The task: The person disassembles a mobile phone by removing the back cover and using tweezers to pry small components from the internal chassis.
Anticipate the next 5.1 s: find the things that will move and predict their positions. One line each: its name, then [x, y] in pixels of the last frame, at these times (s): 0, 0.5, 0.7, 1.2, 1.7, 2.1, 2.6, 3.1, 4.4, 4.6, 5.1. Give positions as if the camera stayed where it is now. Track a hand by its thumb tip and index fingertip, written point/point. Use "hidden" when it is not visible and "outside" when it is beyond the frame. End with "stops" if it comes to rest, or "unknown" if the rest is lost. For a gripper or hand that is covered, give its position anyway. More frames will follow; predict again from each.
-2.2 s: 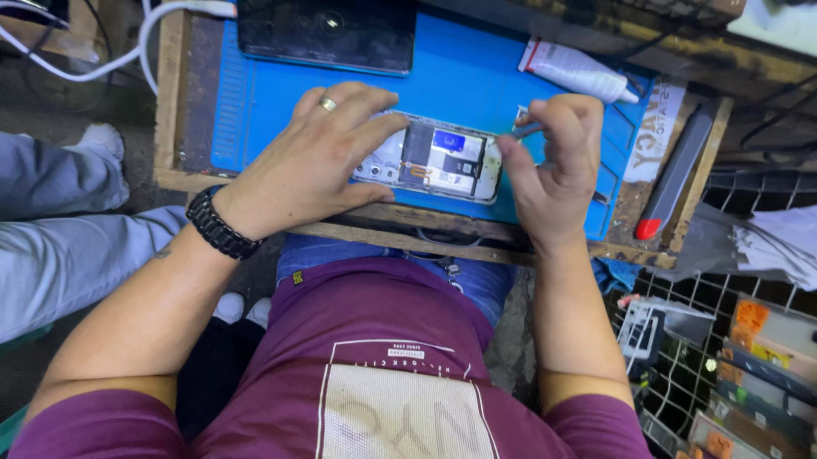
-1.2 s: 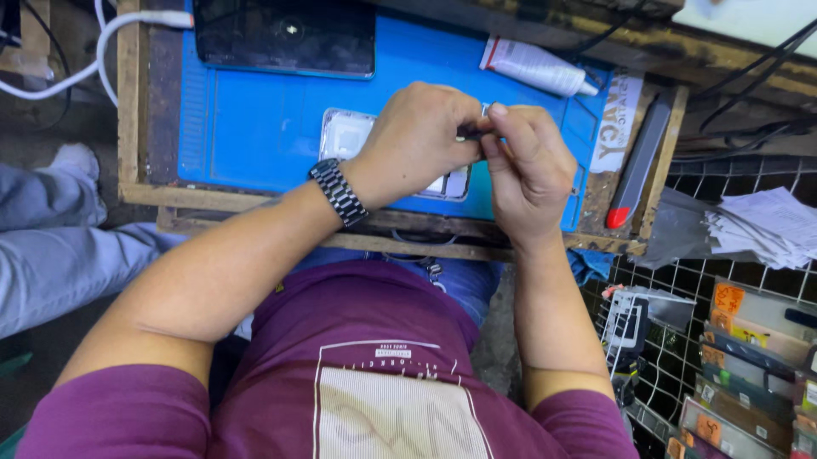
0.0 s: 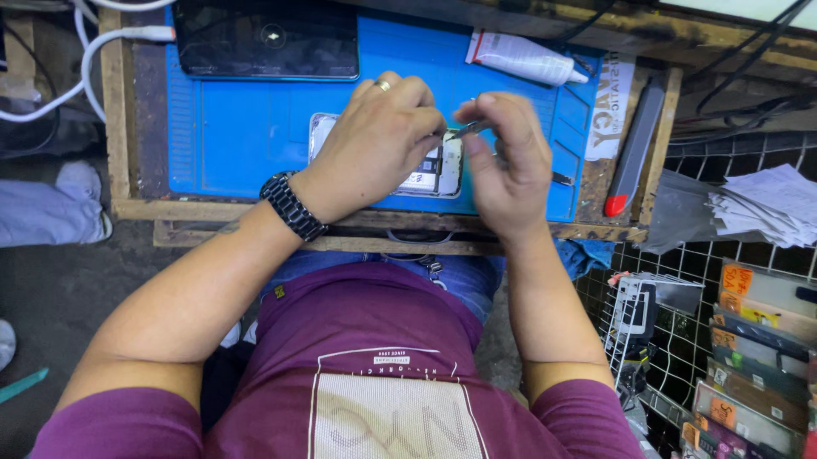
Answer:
slim metal precision screwdriver: [470, 129] [482, 134] [483, 129] [510, 156] [495, 162] [494, 153] [490, 156] [499, 155] [494, 165] [487, 163] [468, 157]
left hand: [438, 145]/[435, 135] [450, 144]/[445, 141] [451, 145]/[442, 143] [451, 121]/[440, 122] [449, 108]/[445, 108] [465, 167]/[482, 151] [435, 166]/[437, 148] [432, 163]/[431, 144] [434, 149]/[429, 148] [434, 151]/[429, 151] [457, 166]/[456, 156]
right hand: [470, 133]/[483, 103] [474, 134]/[499, 103] [479, 137]/[503, 100] [491, 165]/[543, 136] [478, 160]/[508, 140] [472, 160]/[498, 138] [488, 156]/[503, 134] [487, 154]/[507, 127] [481, 171]/[522, 141] [472, 169]/[508, 140] [463, 159]/[474, 138]

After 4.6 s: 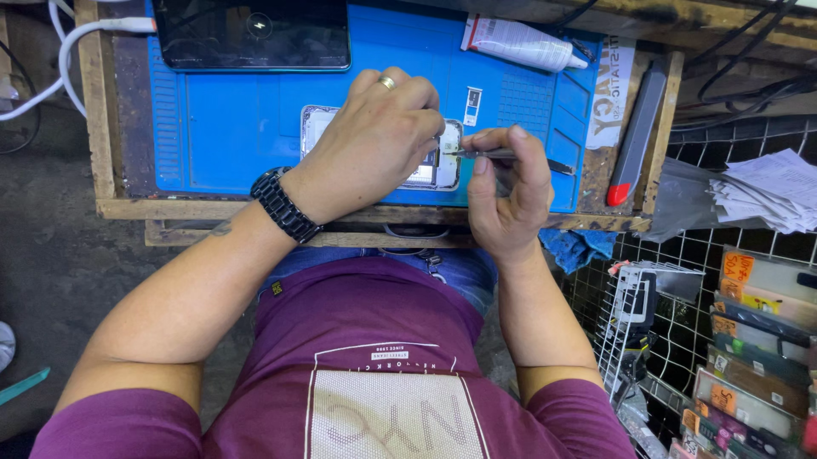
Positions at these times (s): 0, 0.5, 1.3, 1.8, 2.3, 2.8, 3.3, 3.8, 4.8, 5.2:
slim metal precision screwdriver: [492, 153] [471, 146] [479, 147] [479, 144] [483, 147] [519, 166] [528, 156] [537, 154] [516, 163] [502, 165]
left hand: [437, 141]/[432, 140] [460, 157]/[460, 146] [441, 151]/[438, 138] [446, 154]/[443, 141] [445, 152]/[440, 146] [445, 154]/[441, 149] [438, 107]/[430, 114] [430, 99]/[426, 106] [459, 134]/[448, 134] [441, 134]/[433, 133]
right hand: [475, 160]/[513, 128] [466, 149]/[478, 127] [471, 150]/[491, 121] [486, 137]/[496, 117] [481, 159]/[499, 122] [508, 171]/[558, 150] [521, 163]/[584, 141] [521, 153]/[577, 132] [499, 166]/[551, 149] [482, 165]/[527, 147]

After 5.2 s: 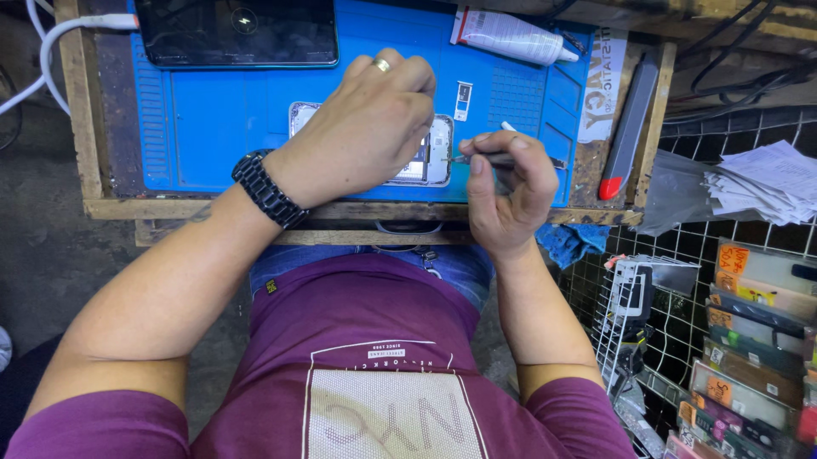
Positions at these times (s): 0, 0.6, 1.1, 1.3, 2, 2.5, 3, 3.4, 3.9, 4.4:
slim metal precision screwdriver: [490, 159] [468, 154] [474, 152] [472, 156] [479, 153] [526, 143] [537, 143] [516, 147] [504, 140] [488, 140]
left hand: [428, 130]/[420, 129] [463, 167]/[457, 150] [426, 150]/[419, 133] [418, 144]/[414, 125] [436, 151]/[434, 135] [445, 158]/[439, 150] [451, 150]/[440, 145] [433, 131]/[426, 133] [437, 137]/[428, 140] [445, 148]/[444, 141]
right hand: [471, 160]/[514, 140] [466, 159]/[482, 138] [474, 159]/[490, 131] [472, 159]/[483, 131] [477, 157]/[493, 122] [505, 149]/[561, 119] [522, 137]/[561, 98] [522, 145]/[560, 128] [502, 138]/[533, 119] [498, 139]/[516, 114]

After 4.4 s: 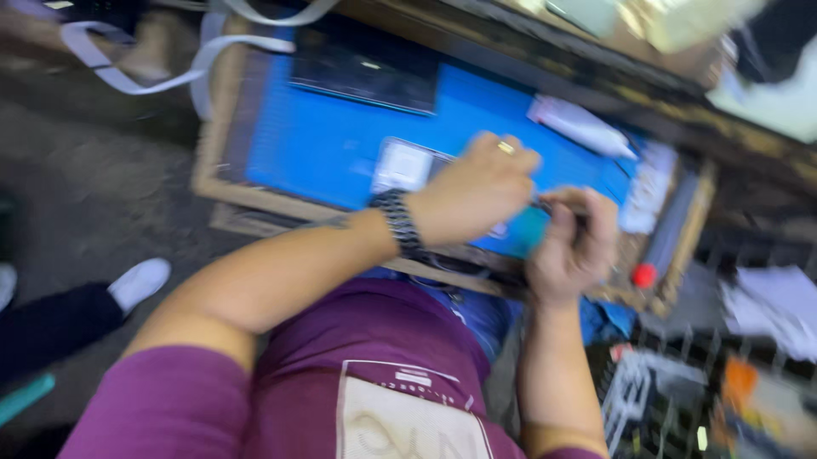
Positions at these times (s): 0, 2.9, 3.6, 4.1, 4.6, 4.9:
slim metal precision screwdriver: [554, 207] hidden hidden [584, 226] [590, 247] [581, 245]
left hand: [512, 204]/[511, 198] [515, 149]/[507, 151] [432, 121]/[431, 117] [502, 189]/[502, 186] [533, 232]/[531, 230] [534, 239]/[528, 237]
right hand: [561, 208]/[586, 192] [540, 153]/[572, 144] [477, 141]/[512, 135] [577, 224]/[624, 216] [587, 246]/[629, 237] [577, 244]/[611, 231]

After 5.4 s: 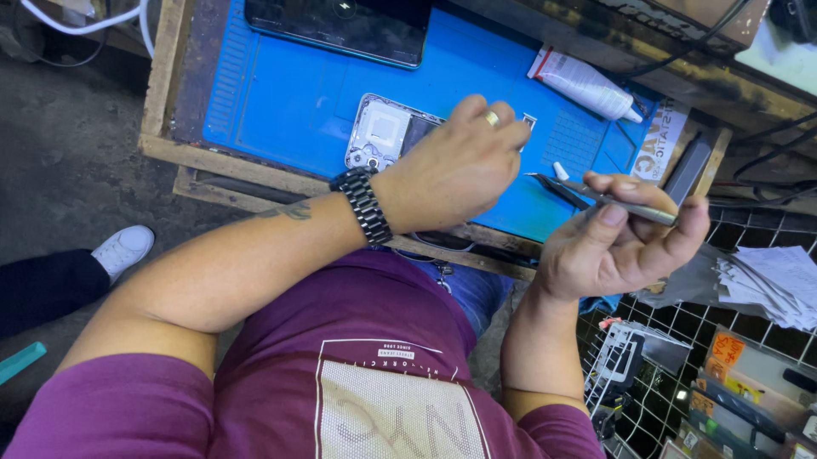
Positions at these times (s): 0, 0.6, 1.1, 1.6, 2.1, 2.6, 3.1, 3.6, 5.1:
slim metal precision screwdriver: [615, 203] [582, 203] [535, 199] [518, 192] [522, 183] [528, 182] [520, 185] [528, 186] [524, 217]
left hand: [500, 173]/[486, 173] [476, 89]/[469, 99] [459, 132]/[466, 132] [491, 183]/[496, 178] [509, 196]/[512, 178] [476, 170]/[477, 163] [476, 171]/[478, 164] [480, 179]/[483, 174] [500, 109]/[493, 112]
right hand: [609, 204]/[691, 197] [568, 206]/[639, 198] [525, 203]/[578, 196] [516, 189]/[543, 176] [519, 183]/[550, 168] [511, 185]/[545, 166] [522, 182]/[542, 166] [530, 189]/[556, 165] [513, 220]/[559, 215]

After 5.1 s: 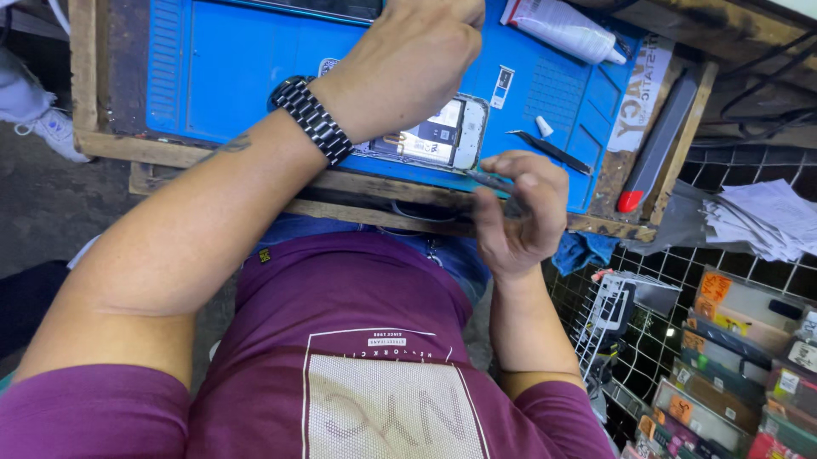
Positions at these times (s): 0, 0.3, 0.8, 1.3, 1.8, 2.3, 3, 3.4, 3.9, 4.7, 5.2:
slim metal precision screwdriver: [494, 182] [463, 171] [478, 159] [484, 159] [492, 152] [484, 158] [485, 162] [523, 173] [523, 177] [497, 168] [495, 168]
left hand: [458, 63]/[451, 68] [450, 137]/[454, 127] [464, 173]/[473, 152] [442, 157]/[450, 132] [447, 157]/[452, 137] [447, 153]/[447, 145] [444, 157]/[442, 155] [447, 170]/[448, 163] [464, 162]/[459, 154] [444, 45]/[436, 50] [445, 81]/[442, 73]
right hand: [484, 186]/[530, 177] [470, 172]/[488, 161] [470, 162]/[494, 150] [486, 162]/[504, 138] [489, 148]/[512, 121] [480, 161]/[501, 135] [489, 163]/[515, 141] [520, 179]/[567, 162] [519, 180]/[563, 162] [491, 173]/[520, 155] [493, 170]/[516, 148]

